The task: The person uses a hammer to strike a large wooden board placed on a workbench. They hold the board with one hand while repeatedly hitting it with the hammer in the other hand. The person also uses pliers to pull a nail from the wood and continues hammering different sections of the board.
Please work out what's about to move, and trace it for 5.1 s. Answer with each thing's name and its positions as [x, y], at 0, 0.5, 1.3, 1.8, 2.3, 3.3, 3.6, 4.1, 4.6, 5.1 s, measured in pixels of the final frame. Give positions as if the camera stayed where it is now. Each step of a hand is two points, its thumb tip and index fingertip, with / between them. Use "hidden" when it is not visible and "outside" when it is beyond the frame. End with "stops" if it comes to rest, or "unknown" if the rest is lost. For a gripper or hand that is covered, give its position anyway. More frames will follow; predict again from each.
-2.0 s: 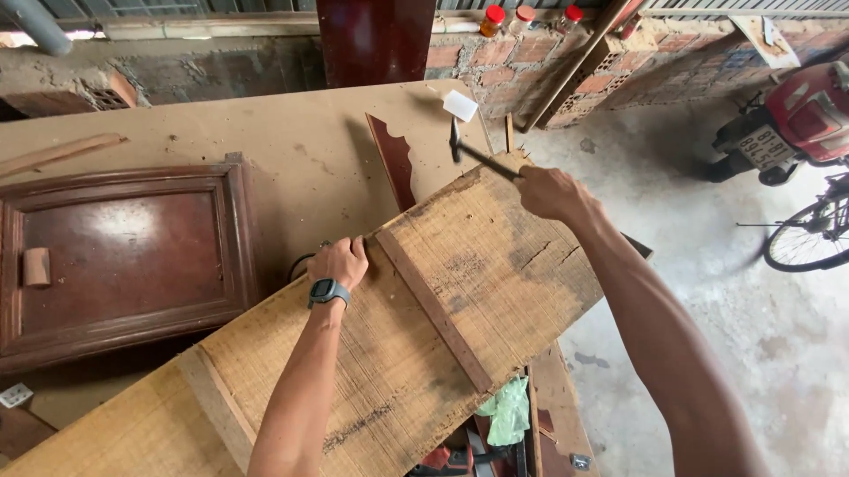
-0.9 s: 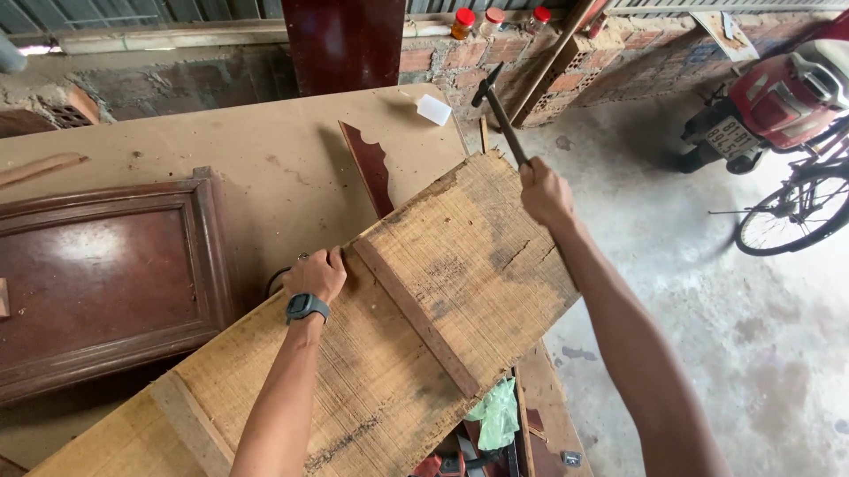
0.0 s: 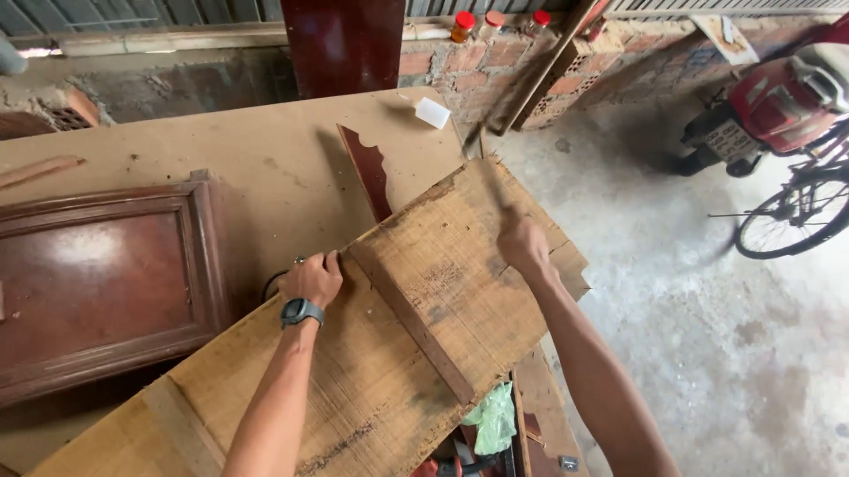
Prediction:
long-handled black hammer: [508, 217] [522, 222] [542, 255] [528, 263] [508, 242] [538, 227] [534, 221] [555, 202] [522, 227] [550, 203]
large wooden board with cross battens: [308, 379] [307, 374] [314, 360] [314, 363] [317, 353] [314, 352] [317, 348] stops
left hand: [330, 257]/[325, 277] [332, 259]/[323, 277] [441, 229]/[408, 221] [429, 226]/[403, 224] stops
right hand: [501, 217]/[503, 215] [518, 227]/[515, 232] [542, 269]/[535, 261] [531, 276]/[523, 267] [502, 245]/[503, 240] [535, 224]/[529, 223] [532, 220]/[527, 217] [547, 218]/[541, 204] [533, 219]/[522, 215] [549, 205]/[539, 207]

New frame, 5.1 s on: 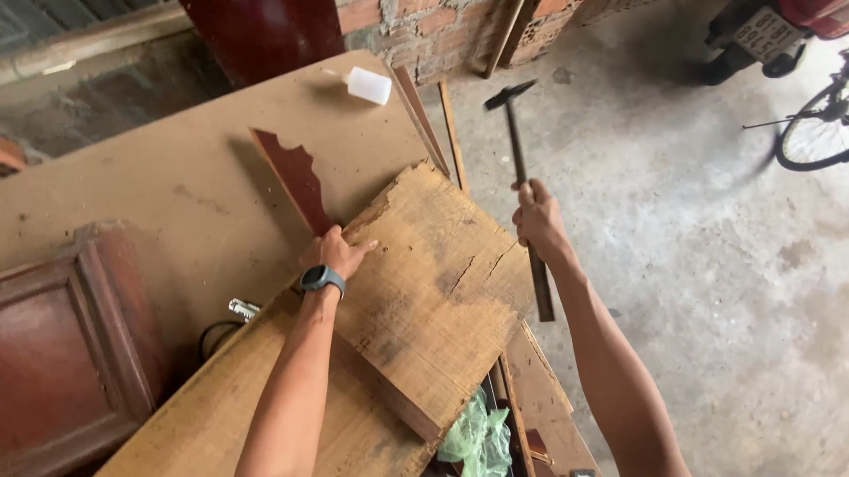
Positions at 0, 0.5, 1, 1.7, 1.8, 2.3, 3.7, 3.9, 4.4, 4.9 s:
long-handled black hammer: [524, 188] [489, 182] [494, 186] [500, 188] [479, 221] [447, 256] [450, 253] [464, 224] [463, 242] [458, 245]
large wooden board with cross battens: [257, 419] [256, 422] [257, 427] [256, 435] [256, 423] [256, 438] [247, 442] stops
right hand: [522, 192]/[511, 194] [485, 186]/[479, 186] [481, 195]/[482, 191] [492, 198]/[491, 194] [474, 218]/[474, 212] [445, 262]/[446, 248] [453, 254]/[454, 243] [463, 243]/[464, 228] [457, 258]/[461, 255] [456, 254]/[461, 258]

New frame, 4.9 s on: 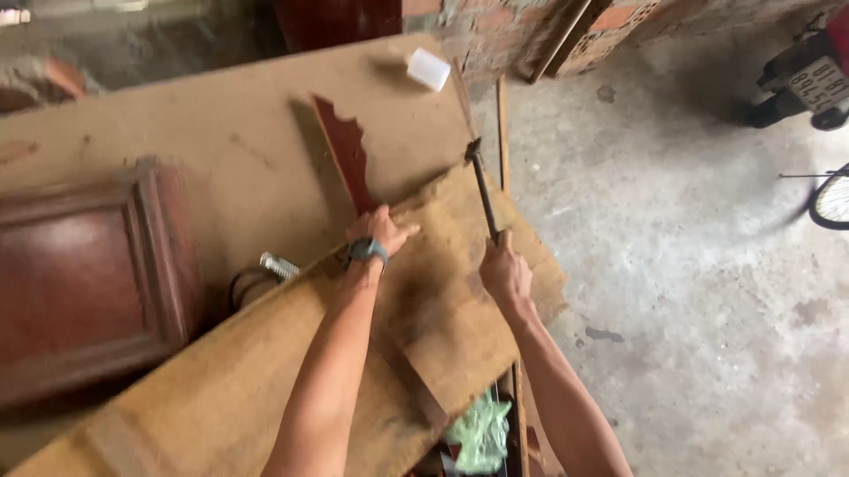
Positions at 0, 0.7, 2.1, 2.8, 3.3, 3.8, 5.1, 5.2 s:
long-handled black hammer: [494, 236] [514, 236] outside outside [514, 423] [514, 456] [594, 468] outside
large wooden board with cross battens: [268, 387] [266, 391] outside outside outside outside outside outside
left hand: [409, 233]/[393, 229] [416, 232]/[390, 223] outside outside unknown
right hand: [490, 244]/[495, 249] [509, 255]/[501, 257] outside outside [497, 430]/[506, 427] [491, 467]/[501, 452] outside/[575, 465] outside

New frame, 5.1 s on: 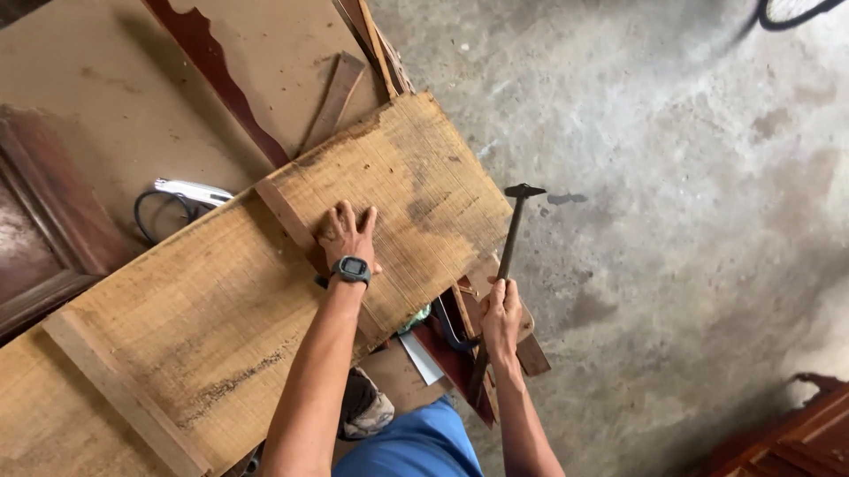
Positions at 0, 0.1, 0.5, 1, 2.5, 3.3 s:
long-handled black hammer: [503, 276] [514, 287] [522, 313] [564, 291] [550, 311] [346, 350]
large wooden board with cross battens: [166, 364] [168, 368] [179, 366] [179, 360] [160, 376] [110, 454]
left hand: [377, 267]/[371, 208] [377, 268]/[371, 209] [386, 279]/[369, 207] [387, 279]/[368, 208] [389, 276]/[370, 228] [282, 467]/[264, 460]
right hand: [505, 281]/[489, 279] [516, 294]/[502, 295] [524, 318]/[515, 326] [557, 316]/[550, 321] [558, 311]/[538, 320] [348, 370]/[343, 354]

